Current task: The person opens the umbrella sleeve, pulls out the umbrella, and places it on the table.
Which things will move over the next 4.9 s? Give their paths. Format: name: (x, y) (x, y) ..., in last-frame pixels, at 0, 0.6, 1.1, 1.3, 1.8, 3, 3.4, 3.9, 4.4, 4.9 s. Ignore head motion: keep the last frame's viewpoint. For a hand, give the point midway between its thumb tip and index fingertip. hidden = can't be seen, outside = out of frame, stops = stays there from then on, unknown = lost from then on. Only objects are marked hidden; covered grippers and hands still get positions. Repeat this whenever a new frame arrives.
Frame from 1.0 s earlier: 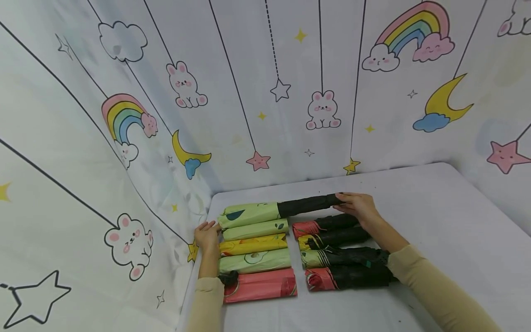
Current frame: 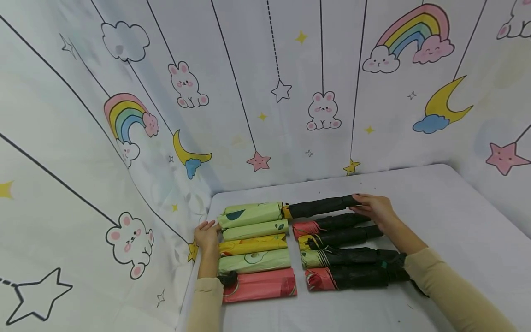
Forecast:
left hand: (214, 223) (213, 224) (214, 224) (215, 223) (215, 222) (216, 212) (217, 210) (219, 211) stops
right hand: (356, 196) (364, 198) (364, 198) (364, 199) (363, 202) (303, 198) (291, 203) (287, 208) stops

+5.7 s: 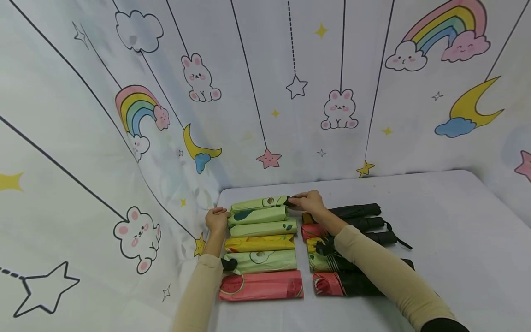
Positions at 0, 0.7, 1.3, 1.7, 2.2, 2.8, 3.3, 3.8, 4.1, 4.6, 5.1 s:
black folded umbrella with yellow tip: (290, 201) (294, 201) (298, 200) (301, 199) (303, 198) (307, 198) (309, 197) (312, 197) (313, 197) (317, 197) (323, 198)
right hand: (293, 199) (298, 197) (306, 195) (313, 194) (318, 192) (326, 191) (330, 191) (335, 191) (339, 190) (344, 190) (355, 191)

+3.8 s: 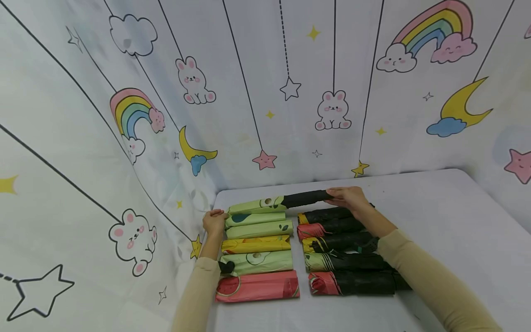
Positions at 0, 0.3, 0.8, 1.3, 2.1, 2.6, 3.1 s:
black folded umbrella with yellow tip: (307, 197) (308, 197) (312, 197) (317, 198) (327, 198) (332, 200) (332, 201)
right hand: (330, 191) (334, 190) (339, 190) (349, 190) (364, 191) stops

